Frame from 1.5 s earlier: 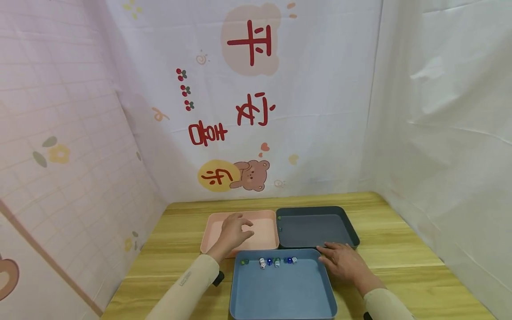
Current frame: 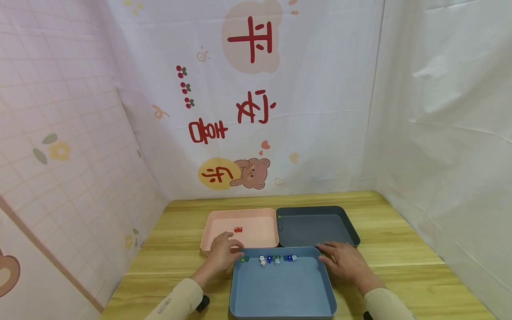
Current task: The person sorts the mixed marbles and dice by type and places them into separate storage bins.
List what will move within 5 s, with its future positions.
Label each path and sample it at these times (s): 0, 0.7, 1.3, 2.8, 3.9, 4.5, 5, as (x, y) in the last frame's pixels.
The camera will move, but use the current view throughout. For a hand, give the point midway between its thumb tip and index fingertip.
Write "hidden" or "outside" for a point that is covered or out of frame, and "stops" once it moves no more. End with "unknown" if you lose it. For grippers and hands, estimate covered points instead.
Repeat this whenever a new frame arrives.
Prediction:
green glass marble: (243, 260) (243, 260) (243, 260) (250, 252) (283, 228) (298, 220) (301, 211)
left hand: (243, 253) (244, 261) (243, 264) (251, 252) (282, 231) (297, 223) (301, 215)

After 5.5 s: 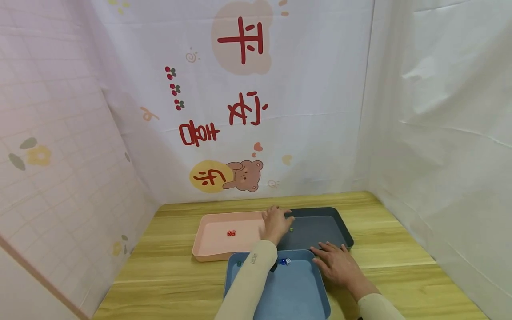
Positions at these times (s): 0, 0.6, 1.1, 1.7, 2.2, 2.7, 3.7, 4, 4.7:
left hand: (294, 215) (282, 214) (271, 218) (248, 230) (237, 245) (238, 260) (238, 268) (241, 267) (243, 267)

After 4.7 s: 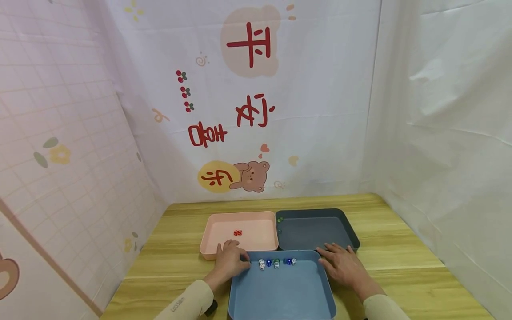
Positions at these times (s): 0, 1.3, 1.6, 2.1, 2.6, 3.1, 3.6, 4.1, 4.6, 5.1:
teal glass marble: (249, 262) (266, 235) (275, 227) (289, 220) (298, 217) (292, 220) (286, 224) (279, 227) stops
left hand: (249, 265) (267, 238) (276, 229) (291, 221) (300, 219) (304, 220) (297, 216) (285, 212) (272, 212) (258, 222)

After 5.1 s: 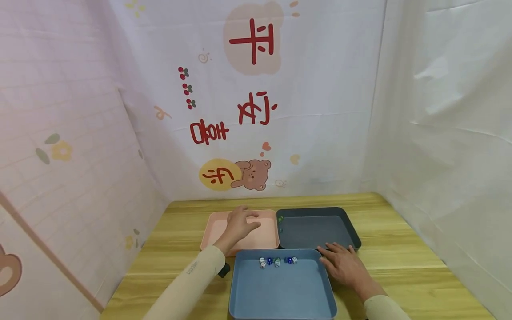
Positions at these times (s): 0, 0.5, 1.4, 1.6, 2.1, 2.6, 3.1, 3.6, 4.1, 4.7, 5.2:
white die: (263, 265) (263, 265) (263, 265) (263, 265) (262, 266) (262, 268) (258, 260) (245, 240) (235, 222) (230, 222) (230, 230)
left hand: (260, 221) (255, 239) (262, 266) (263, 268) (263, 270) (263, 271) (258, 263) (246, 244) (236, 224) (230, 223) (230, 220)

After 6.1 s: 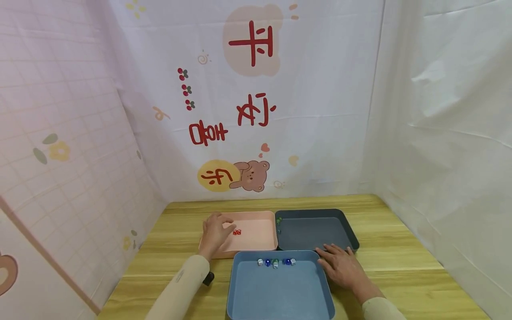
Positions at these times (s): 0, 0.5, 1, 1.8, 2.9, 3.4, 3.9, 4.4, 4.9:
white die: (260, 262) (260, 262) (260, 262) (260, 262) (262, 261) (256, 253) (240, 234) (225, 225) (222, 224)
left hand: (234, 225) (242, 232) (250, 246) (259, 262) (262, 265) (256, 256) (241, 238) (226, 229) (222, 226)

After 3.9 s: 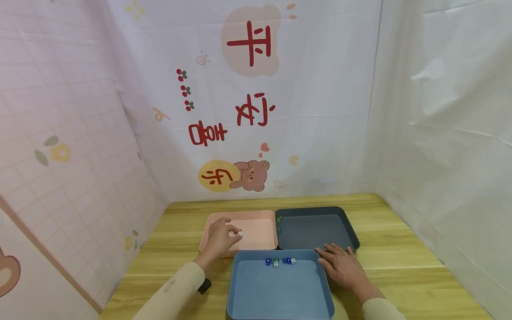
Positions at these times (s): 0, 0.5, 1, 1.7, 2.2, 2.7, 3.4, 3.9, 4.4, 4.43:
white die: (240, 234) (225, 225) (222, 224) (223, 232) stops
left hand: (241, 238) (226, 229) (222, 225) (226, 221) (231, 217) (241, 221) (254, 238) (261, 255) (267, 263) (267, 263)

